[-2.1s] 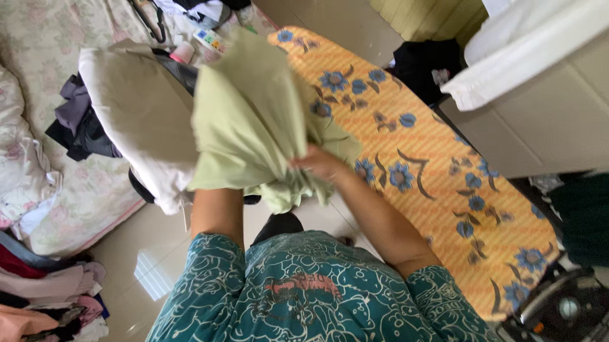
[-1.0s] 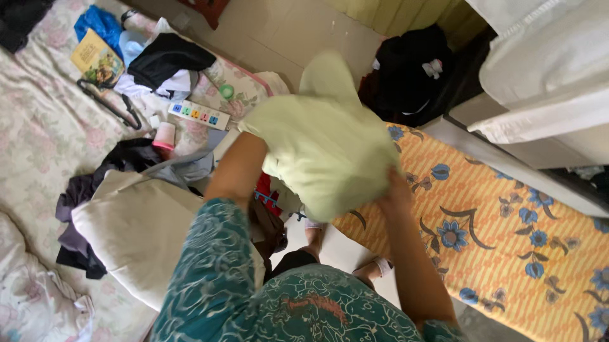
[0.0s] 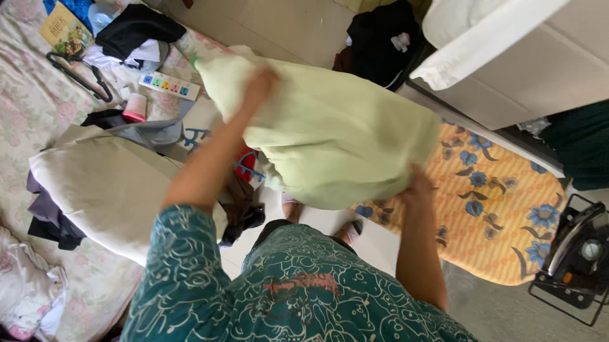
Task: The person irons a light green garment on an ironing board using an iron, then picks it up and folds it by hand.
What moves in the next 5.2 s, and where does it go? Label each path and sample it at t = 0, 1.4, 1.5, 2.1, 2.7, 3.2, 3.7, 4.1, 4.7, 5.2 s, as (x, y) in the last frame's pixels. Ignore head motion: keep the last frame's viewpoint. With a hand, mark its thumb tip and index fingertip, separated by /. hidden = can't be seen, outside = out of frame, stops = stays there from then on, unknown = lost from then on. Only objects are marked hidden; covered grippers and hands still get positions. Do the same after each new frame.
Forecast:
light green garment: (328, 133) (350, 150) (359, 150) (352, 147) (345, 150) (354, 157) (362, 164) (365, 159) (348, 131) (363, 138)
left hand: (268, 80)/(244, 66) (403, 251)/(412, 230) (411, 234)/(416, 211) (243, 71)/(234, 65) (229, 59)/(226, 64) (215, 101)/(211, 105) (239, 91)/(237, 77) (245, 82)/(234, 78) (416, 138)/(415, 136) (475, 222)/(479, 208)
right hand: (413, 163)/(407, 157) (472, 164)/(477, 152) (500, 163)/(501, 157) (440, 168)/(454, 177) (428, 176)/(424, 172) (461, 187)/(461, 188) (496, 167)/(491, 161) (475, 185)/(478, 179) (514, 192)/(512, 182) (419, 169)/(408, 165)

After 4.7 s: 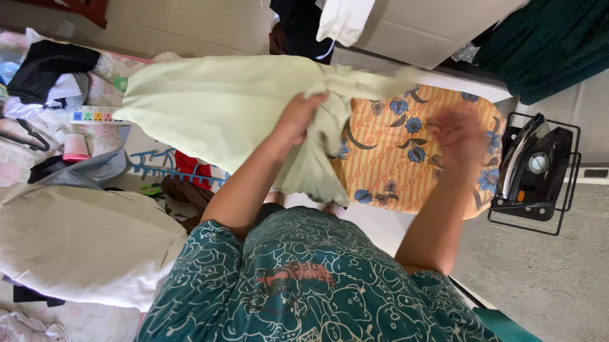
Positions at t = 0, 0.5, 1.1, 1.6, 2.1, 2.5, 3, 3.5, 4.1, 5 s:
light green garment: (262, 112) (280, 114) (295, 119) (295, 120) (283, 118) (272, 123) (286, 118) (297, 117) (288, 114) (305, 129)
left hand: (325, 97)/(329, 95) (404, 159)/(406, 145) (228, 129)/(207, 116) (187, 117)/(176, 112) (347, 182)/(348, 177) (366, 198)/(359, 190) (293, 128)/(291, 119) (326, 116)/(320, 100) (374, 128)/(376, 122) (136, 92)/(111, 94)
right hand: (438, 117)/(436, 109) (347, 126)/(338, 126) (347, 150)/(339, 150) (390, 148)/(380, 146) (331, 152)/(323, 152) (328, 154)/(321, 154) (371, 117)/(362, 116) (388, 94)/(379, 94) (375, 75)/(367, 77) (424, 129)/(414, 130)

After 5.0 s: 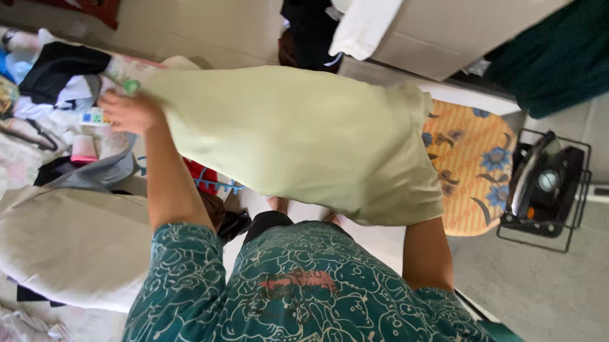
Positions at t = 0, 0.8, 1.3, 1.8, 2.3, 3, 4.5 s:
light green garment: (300, 138) (289, 131) (281, 129) (283, 128) (305, 119) (304, 114) (337, 121)
left hand: (135, 94)/(111, 95) (371, 218)/(365, 193) (404, 215)/(392, 212) (392, 223)/(391, 218) (372, 196)/(372, 184) (397, 163)/(395, 160) (434, 171)/(428, 160)
right hand: (417, 144)/(408, 143) (407, 158)/(422, 154) (383, 164)/(377, 157) (402, 175)/(400, 167) (458, 172)/(463, 175) (398, 80)/(400, 75) (452, 128)/(474, 104)

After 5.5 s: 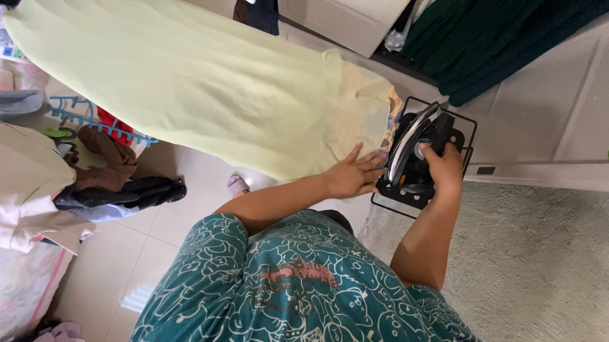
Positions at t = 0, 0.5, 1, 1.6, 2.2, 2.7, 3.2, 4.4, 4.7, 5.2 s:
black and silver iron: (417, 149) (431, 154) (357, 160) (316, 127) (333, 121) (313, 140) (230, 115) (273, 130) (214, 120) (158, 123)
left hand: (375, 188)/(384, 163) (360, 193)/(369, 179) (280, 119)/(255, 97) (247, 129)/(236, 117) (255, 158)/(256, 153) (246, 159)/(244, 154) (169, 124)/(171, 119) (205, 122)/(173, 104) (171, 127)/(138, 111) (76, 95)/(39, 88)
right hand: (423, 144)/(433, 144) (429, 150)/(433, 147) (355, 169)/(351, 146) (312, 114)/(309, 112) (332, 104)/(330, 102) (309, 129)/(305, 127) (209, 103)/(208, 102) (264, 119)/(263, 119) (194, 107)/(194, 108) (121, 108)/(126, 111)

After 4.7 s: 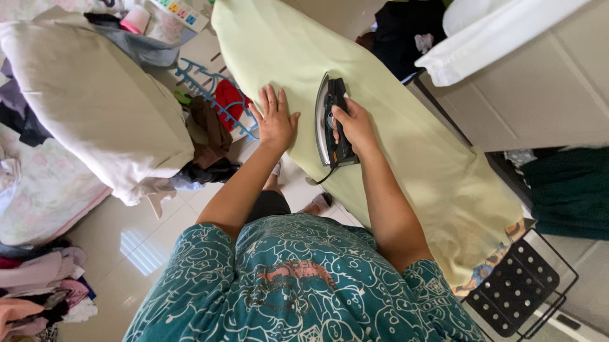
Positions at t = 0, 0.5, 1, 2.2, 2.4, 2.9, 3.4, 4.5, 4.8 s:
light green garment: (362, 128) (362, 128) (339, 132) (326, 127) (330, 126) (335, 133) (318, 116) (333, 118) (337, 124)
black and silver iron: (333, 122) (278, 98) (227, 64) (297, 87) (258, 60) (259, 64) (333, 149) (206, 44) (233, 48)
left hand: (297, 113)/(278, 89) (230, 53)/(206, 36) (207, 40)/(204, 50) (196, 4)/(202, 13) (200, 12)/(205, 21) (200, 22)/(207, 35) (185, 17)/(188, 26) (182, 24)/(195, 39) (204, 34)/(198, 46)
right hand: (334, 108)/(332, 108) (274, 84)/(275, 87) (219, 48)/(223, 52) (300, 78)/(301, 81) (257, 48)/(259, 50) (259, 51)/(261, 55) (343, 142)/(342, 139) (193, 25)/(196, 27) (228, 31)/(229, 30)

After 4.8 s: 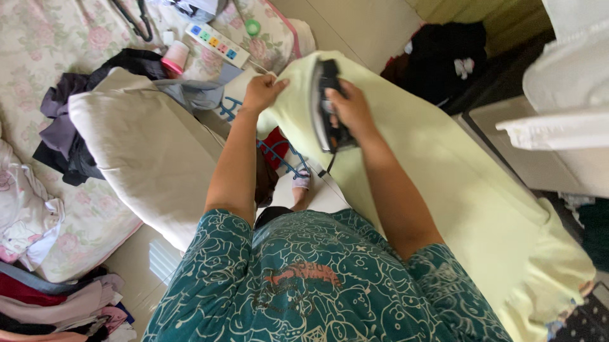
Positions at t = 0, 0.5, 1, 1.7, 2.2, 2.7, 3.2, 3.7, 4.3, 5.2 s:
light green garment: (423, 176) (422, 181) (404, 175) (418, 184) (446, 185) stops
black and silver iron: (330, 106) (445, 198) (437, 218) (342, 143) (394, 186) (487, 253) (490, 236) (433, 194) (418, 223) (506, 259)
left hand: (284, 80)/(274, 89) (280, 55)/(279, 58) outside (284, 26)/(279, 16) (359, 114)/(366, 96) (423, 241)/(437, 219) (426, 242)/(432, 230) (404, 241)/(405, 236) (394, 239)/(392, 235) (444, 279)/(458, 276)
right hand: (328, 91)/(326, 87) (459, 191)/(455, 189) (447, 222)/(446, 200) (341, 135)/(340, 126) (399, 182)/(398, 168) (506, 251)/(503, 245) (504, 230)/(500, 227) (436, 181)/(434, 183) (418, 222)/(412, 204) (522, 256)/(517, 248)

